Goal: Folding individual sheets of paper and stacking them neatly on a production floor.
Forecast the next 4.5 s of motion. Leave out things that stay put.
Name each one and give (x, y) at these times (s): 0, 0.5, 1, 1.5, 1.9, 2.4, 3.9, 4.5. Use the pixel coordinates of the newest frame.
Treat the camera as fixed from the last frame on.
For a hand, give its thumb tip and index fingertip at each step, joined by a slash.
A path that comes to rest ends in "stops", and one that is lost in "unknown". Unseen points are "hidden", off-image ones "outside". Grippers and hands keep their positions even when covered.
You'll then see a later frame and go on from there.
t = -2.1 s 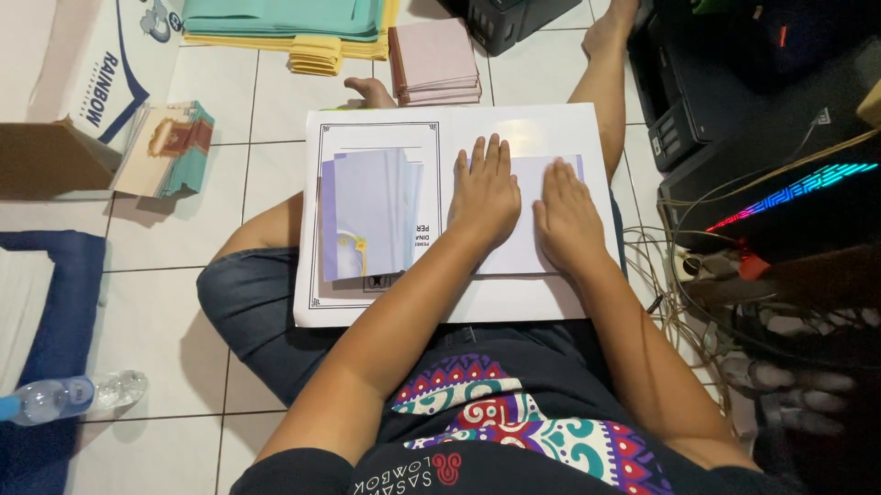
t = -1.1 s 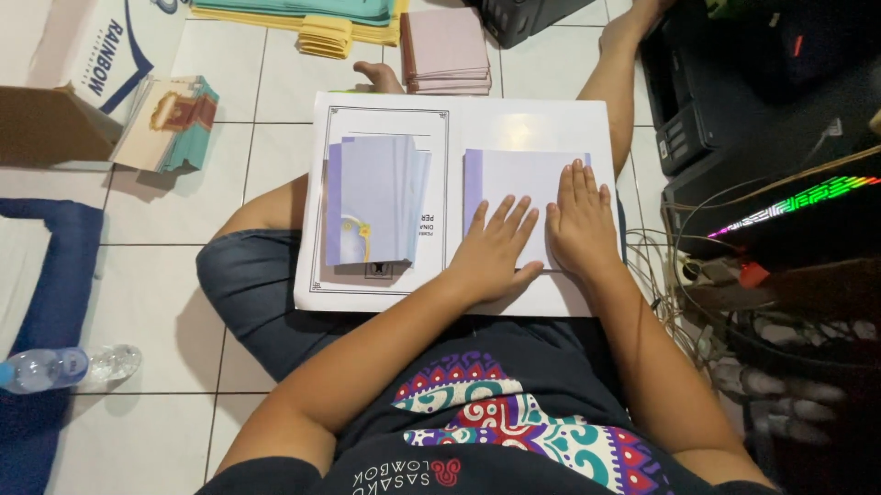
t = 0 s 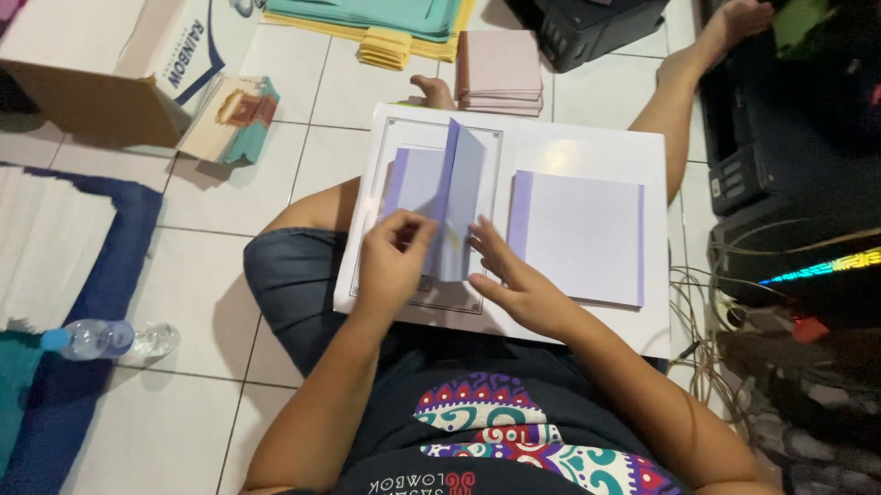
lavender sheet with purple edges: (456, 201) (592, 223) (583, 241) (582, 240) (583, 240) (578, 240) (570, 245) (570, 245)
left hand: (433, 228)/(430, 233) (520, 254)/(514, 212) (545, 302)/(536, 248) (543, 299)/(530, 245) (543, 300)/(534, 248) (545, 301)/(533, 249) (561, 249)/(562, 212) (553, 205)/(553, 170)
right hand: (471, 279)/(481, 213) (643, 255)/(665, 221) (636, 265)/(662, 229) (633, 265)/(659, 231) (633, 264)/(658, 232) (626, 271)/(648, 230) (598, 245)/(614, 216) (573, 270)/(576, 230)

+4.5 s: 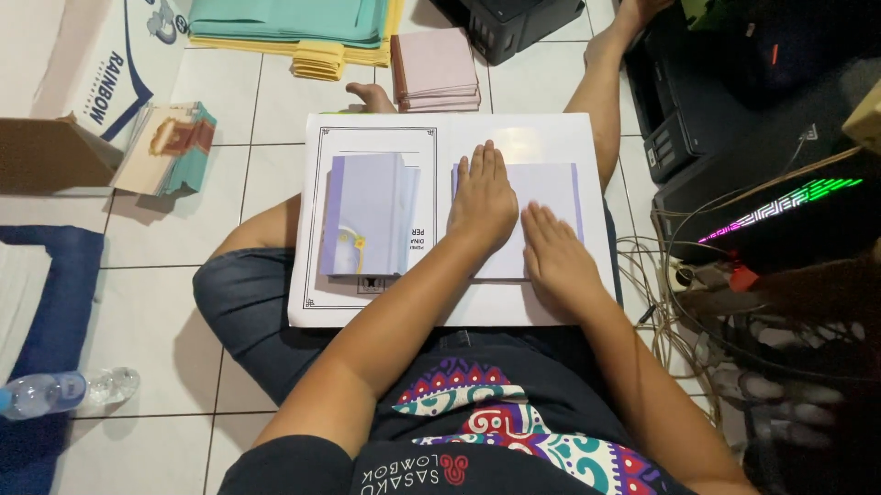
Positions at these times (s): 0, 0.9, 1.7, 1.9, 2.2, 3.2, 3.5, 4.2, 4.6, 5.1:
lavender sheet with purple edges: (363, 214) (363, 214) (363, 218) (368, 219) (368, 207) (526, 216) stops
left hand: (501, 187)/(497, 154) (517, 178)/(519, 159) (364, 236)/(339, 217) (366, 252)/(332, 242) (354, 240)/(341, 238) (495, 281)/(481, 230) stops
right hand: (527, 247)/(526, 209) (521, 231)/(531, 196) (470, 253)/(480, 216) (383, 300)/(375, 249) (386, 300)/(384, 248) (564, 236)/(590, 197) (566, 238)/(593, 203) (540, 250)/(550, 210) (506, 241)/(515, 204) (519, 237)/(527, 202)

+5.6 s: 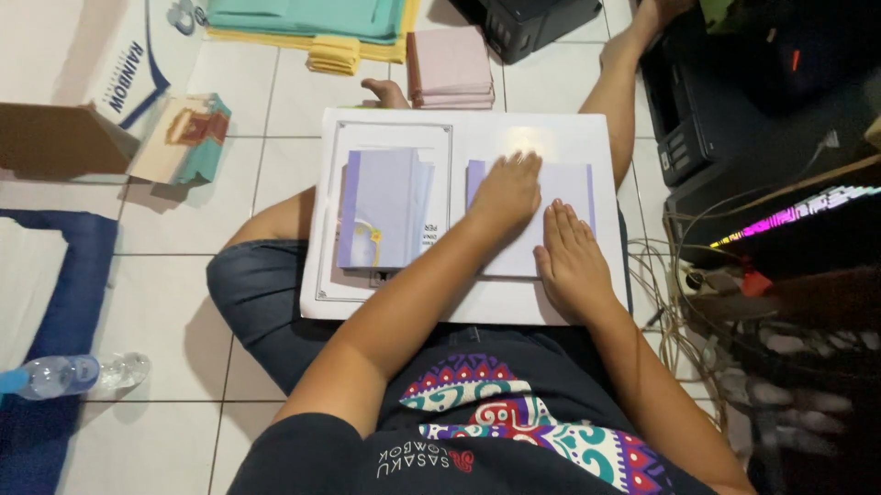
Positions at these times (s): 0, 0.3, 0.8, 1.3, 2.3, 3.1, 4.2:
stack of unfolded lavender sheets: (531, 220) (531, 220) (531, 220) (529, 221) (570, 190) (558, 209) (527, 212)
left hand: (533, 189)/(537, 160) (509, 186)/(509, 149) (513, 185)/(525, 157) (522, 182)/(535, 160) (511, 175)/(498, 164) (507, 206)/(498, 199) (528, 231)/(524, 199)
right hand: (538, 246)/(551, 212) (539, 232)/(547, 197) (524, 242)/(531, 202) (579, 245)/(582, 226) (603, 223)/(613, 207) (605, 232)/(614, 202) (557, 239)/(550, 209)

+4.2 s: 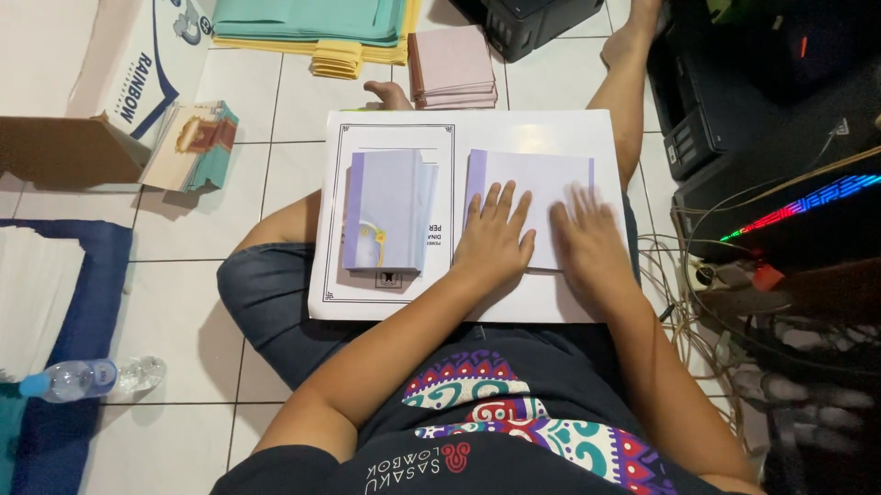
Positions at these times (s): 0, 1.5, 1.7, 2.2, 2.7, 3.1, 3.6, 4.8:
white board: (468, 213) (468, 213) (468, 213) (468, 213) (458, 201) (460, 202) (460, 180) (413, 181)
stack of unfolded lavender sheets: (531, 210) (525, 196) (525, 196) (525, 196) (525, 196) (525, 196) (535, 161) (490, 162)
stack of folded lavender sheets: (387, 210) (387, 210) (387, 210) (387, 210) (387, 210) (387, 210) (355, 190) (303, 198)
left hand: (532, 230)/(528, 198) (473, 301)/(497, 235) (489, 328)/(509, 265) (412, 302)/(400, 269) (294, 205)/(290, 204) (336, 206)/(333, 212) (320, 186)/(313, 194) (267, 194)/(260, 198)
right hand: (562, 238)/(555, 208) (537, 303)/(518, 231) (513, 330)/(514, 237) (531, 315)/(520, 252) (609, 199)/(634, 181) (602, 195)/(607, 192) (631, 163)/(628, 155) (586, 152)/(585, 142)

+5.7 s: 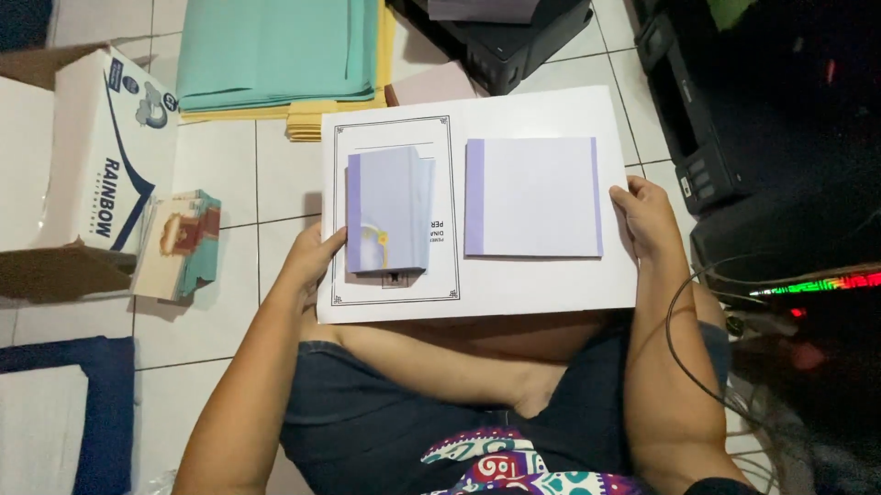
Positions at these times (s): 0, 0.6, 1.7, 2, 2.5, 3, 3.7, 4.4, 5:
stack of unfolded lavender sheets: (533, 197) (528, 187) (535, 193) (535, 193) (535, 195) (539, 194) (562, 208) (552, 210) (544, 227)
left hand: (349, 232)/(349, 229) (347, 213)/(338, 209) (308, 233)/(292, 201) (505, 209)/(485, 175) (506, 229)/(497, 193) (503, 230)/(490, 190) (499, 235)/(483, 205) (531, 279)/(480, 205) (518, 256)/(508, 214)
right hand: (612, 191)/(609, 182) (610, 186)/(610, 185) (620, 202)/(618, 199) (618, 201)/(617, 199) (583, 214)/(608, 199) (586, 208)/(596, 188) (592, 229)/(599, 207) (596, 215)/(602, 186) (593, 230)/(619, 202)

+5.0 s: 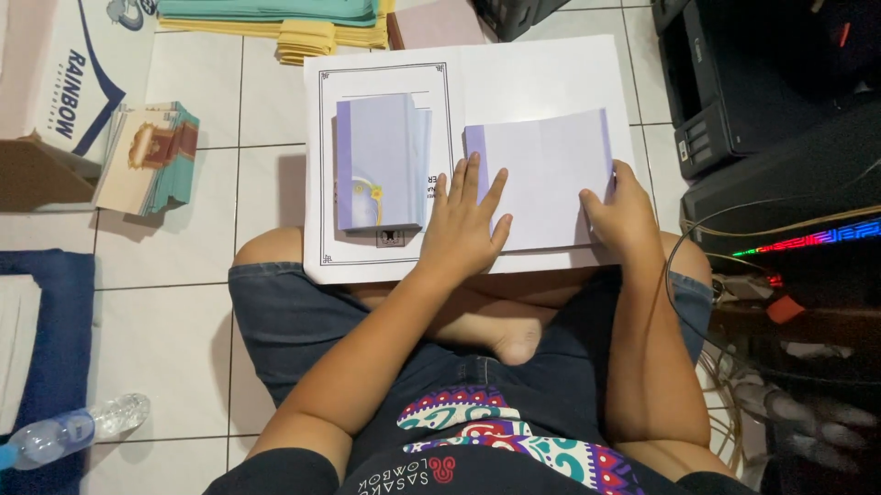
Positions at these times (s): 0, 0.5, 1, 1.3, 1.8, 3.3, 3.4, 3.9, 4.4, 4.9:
lavender sheet with purple edges: (374, 161) (374, 161) (374, 161) (374, 161) (386, 167) (543, 189) (542, 191) (536, 191) stops
left hand: (510, 215)/(502, 172) (507, 218)/(502, 173) (506, 217)/(502, 175) (456, 198)/(455, 210) (396, 203)/(347, 182) (519, 263)/(501, 203) stops
right hand: (587, 194)/(615, 166) (520, 181)/(532, 144) (521, 174)/(532, 137) (521, 180)/(532, 142) (523, 182)/(524, 145) (598, 199)/(614, 162) stops

